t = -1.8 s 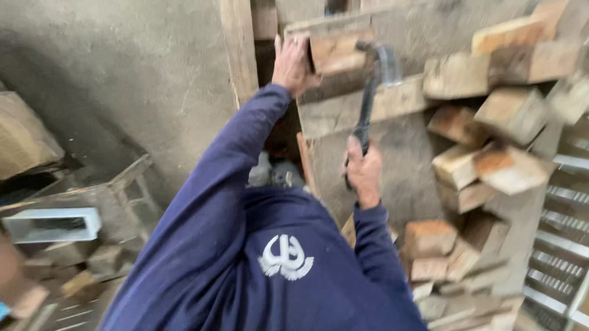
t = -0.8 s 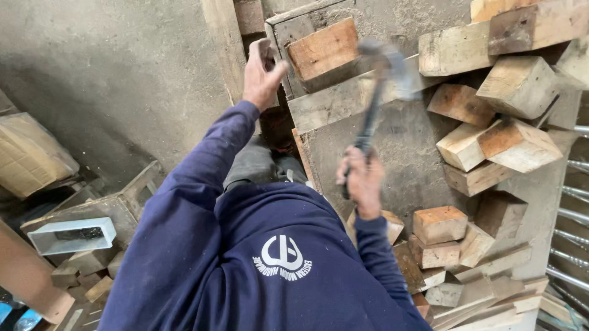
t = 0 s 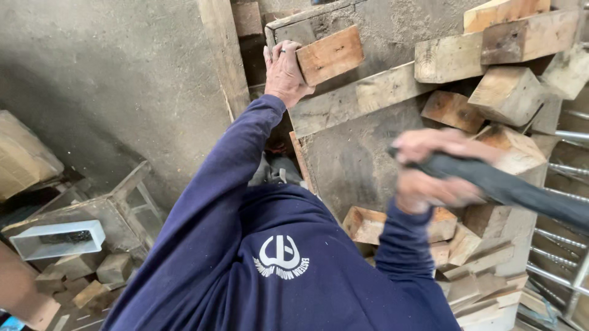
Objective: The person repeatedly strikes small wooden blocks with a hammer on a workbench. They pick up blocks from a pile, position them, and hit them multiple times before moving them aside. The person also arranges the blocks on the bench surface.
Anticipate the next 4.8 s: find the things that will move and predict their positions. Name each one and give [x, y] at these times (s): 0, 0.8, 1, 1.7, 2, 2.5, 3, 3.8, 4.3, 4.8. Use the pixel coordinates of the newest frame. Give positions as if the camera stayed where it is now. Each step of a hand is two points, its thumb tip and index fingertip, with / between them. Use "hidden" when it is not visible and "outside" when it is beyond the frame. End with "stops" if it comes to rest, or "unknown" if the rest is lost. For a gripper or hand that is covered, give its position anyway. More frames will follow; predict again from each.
claw hammer with black grip: [525, 195] [372, 106] [435, 125] [335, 119] [319, 119] [314, 110] [289, 187] [313, 142] [333, 165] [336, 174]
orange-brown wooden block: [329, 55] [338, 61] [327, 60] outside outside outside stops
pale tan wooden block: [364, 225] [364, 225] [364, 225] [364, 225] [364, 225] [364, 225] [364, 225] [379, 222] [463, 158] hidden
left hand: [315, 88]/[302, 48] [321, 94]/[305, 50] [312, 94]/[299, 51] outside outside outside [353, 194]/[366, 183] [359, 189]/[353, 205] [420, 166]/[435, 114] unknown
right hand: [437, 174]/[444, 142] [354, 156]/[357, 162] [388, 159]/[383, 153] [320, 143]/[323, 151] [306, 140]/[308, 150] [306, 131]/[307, 138] [279, 187]/[282, 185] [266, 185]/[268, 184] [316, 191]/[317, 192] [330, 197]/[328, 197]

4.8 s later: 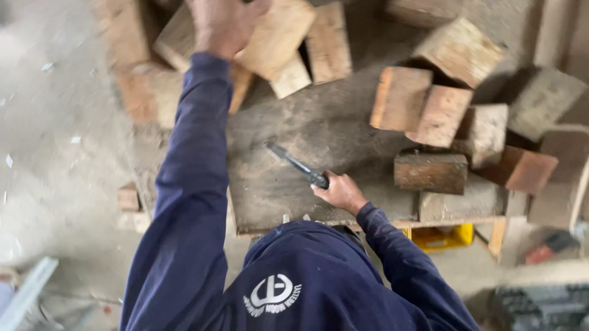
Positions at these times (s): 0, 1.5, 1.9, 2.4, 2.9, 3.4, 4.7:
claw hammer with black grip: [297, 165] [306, 146] [289, 163] [226, 227] [208, 261] [176, 260] [188, 216]
weathered grey-brown wooden block: hidden [209, 166] [166, 204] [175, 191] [174, 188] [170, 187] [171, 184]
right hand: [313, 187]/[321, 179] [311, 173]/[316, 175] [297, 191]/[303, 191] [210, 249]/[215, 237] [198, 277]/[200, 247] [181, 283]/[183, 254] [213, 248]/[220, 240]

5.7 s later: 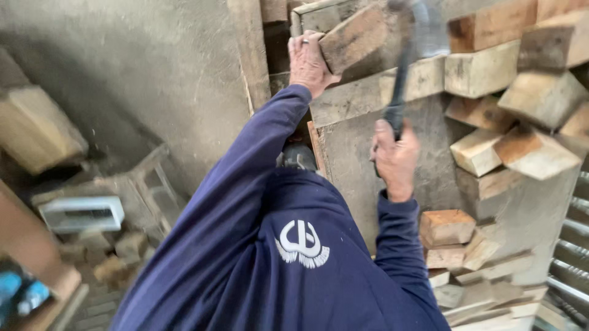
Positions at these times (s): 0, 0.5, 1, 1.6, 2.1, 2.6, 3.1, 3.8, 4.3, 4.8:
claw hammer with black grip: [401, 81] [360, 109] [353, 125] [362, 160] [353, 156] [351, 149] [357, 150] [348, 153] [448, 175] [428, 137]
weathered grey-brown wooden block: [353, 39] [344, 50] [350, 27] [383, 13] [414, 65] stops
orange wooden block with nail marks: [446, 227] [446, 227] [446, 227] [446, 227] [446, 227] [450, 242] [464, 233] [337, 84] [328, 80] [331, 79]
left hand: [334, 89]/[315, 47] [324, 80]/[315, 41] [338, 65]/[322, 19] [364, 44]/[345, 4] [398, 220]/[417, 195] [430, 244]/[417, 211] [431, 207]/[422, 208] [300, 112]/[293, 62] [294, 102]/[298, 58] [304, 105]/[304, 63]
right hand: [375, 133]/[379, 136] [343, 138]/[342, 148] [340, 152]/[343, 157] [347, 175]/[347, 181] [333, 181]/[334, 178] [326, 187]/[331, 179] [329, 186]/[331, 176] [328, 180]/[330, 179] [394, 192]/[391, 173] [393, 173]/[383, 169]

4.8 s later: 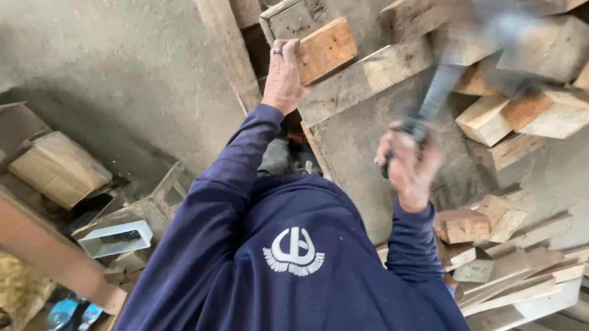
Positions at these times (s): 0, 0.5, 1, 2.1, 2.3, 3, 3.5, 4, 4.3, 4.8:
claw hammer with black grip: [440, 90] [387, 73] [367, 78] [411, 148] [433, 179] [451, 221] [462, 253] [473, 228] [438, 194] [379, 137]
orange wooden block with nail marks: [325, 51] [331, 49] [329, 45] [408, 81] [481, 121] [495, 124] stops
pinkish wooden block: [463, 225] [463, 225] [463, 225] [463, 225] [463, 225] [463, 225] [467, 198] [463, 176] [415, 108] [288, 64]
left hand: [309, 80]/[298, 37] [305, 77]/[305, 37] [302, 77]/[300, 33] [372, 110]/[384, 55] [442, 145]/[452, 96] [474, 170]/[488, 120] [480, 234]/[475, 195] [477, 177]/[466, 186] [417, 140]/[404, 112] [291, 99]/[262, 65]
right hand: [405, 138]/[396, 134] [376, 123]/[376, 124] [352, 129]/[353, 132] [390, 168]/[384, 168] [411, 190]/[401, 192] [434, 229]/[426, 228] [441, 248]/[434, 249] [444, 235]/[439, 235] [410, 211]/[411, 210] [365, 171]/[366, 173]

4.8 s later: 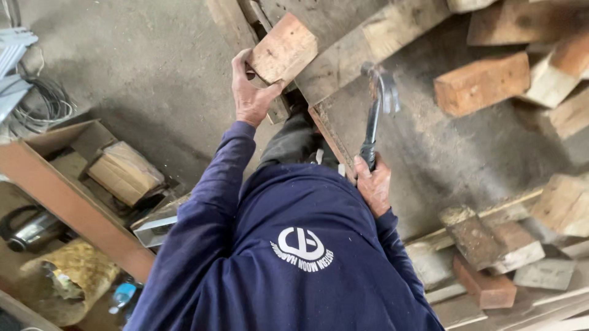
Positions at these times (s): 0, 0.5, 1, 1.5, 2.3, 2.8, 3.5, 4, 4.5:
claw hammer with black grip: [373, 120] [369, 109] [352, 73] [475, 201] [374, 43] [366, 49] [383, 29] [383, 84] [355, 83]
pinkish wooden block: [283, 50] [294, 32] [317, 28] [334, 21] [341, 31] [344, 17] [349, 25] [357, 49] [338, 37]
left hand: [280, 79]/[249, 45] [291, 65]/[259, 29] [314, 63]/[274, 29] [324, 62]/[289, 23] [328, 58]/[285, 20] [339, 62]/[296, 21] [337, 71]/[292, 33] [340, 75]/[297, 38] [333, 77]/[291, 43]
right hand: [358, 155]/[361, 158] [355, 152]/[359, 154] [346, 118]/[356, 118] [389, 176]/[374, 134] [377, 95]/[390, 96] [375, 96]/[395, 92] [383, 112]/[401, 105] [384, 119]/[402, 118] [364, 131]/[381, 130]

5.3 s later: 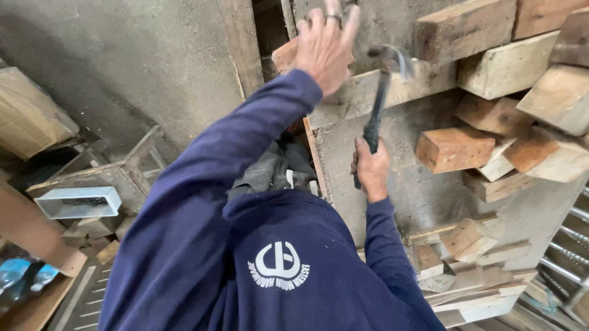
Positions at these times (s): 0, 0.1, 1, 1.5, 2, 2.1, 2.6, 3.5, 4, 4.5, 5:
claw hammer with black grip: [378, 106] [377, 108] [379, 112] [373, 107] [588, 242] [443, 140] [508, 187] [364, 128] [344, 167] [329, 156] [376, 190]
pinkish wooden block: [299, 53] [288, 54] [317, 48] [334, 45] [339, 35] [343, 38] [338, 36] outside outside [358, 120] [404, 184]
left hand: [344, 61]/[352, 3] [342, 57]/[339, 15] unknown
right hand: [357, 139]/[360, 145] [357, 141]/[358, 146] [361, 141]/[362, 143] [355, 136]/[360, 137] [496, 169]/[494, 154] [400, 135]/[402, 127] [407, 163]/[408, 140] [343, 163]/[342, 170] [323, 194]/[337, 200] [314, 169]/[327, 177] [356, 191]/[354, 196]

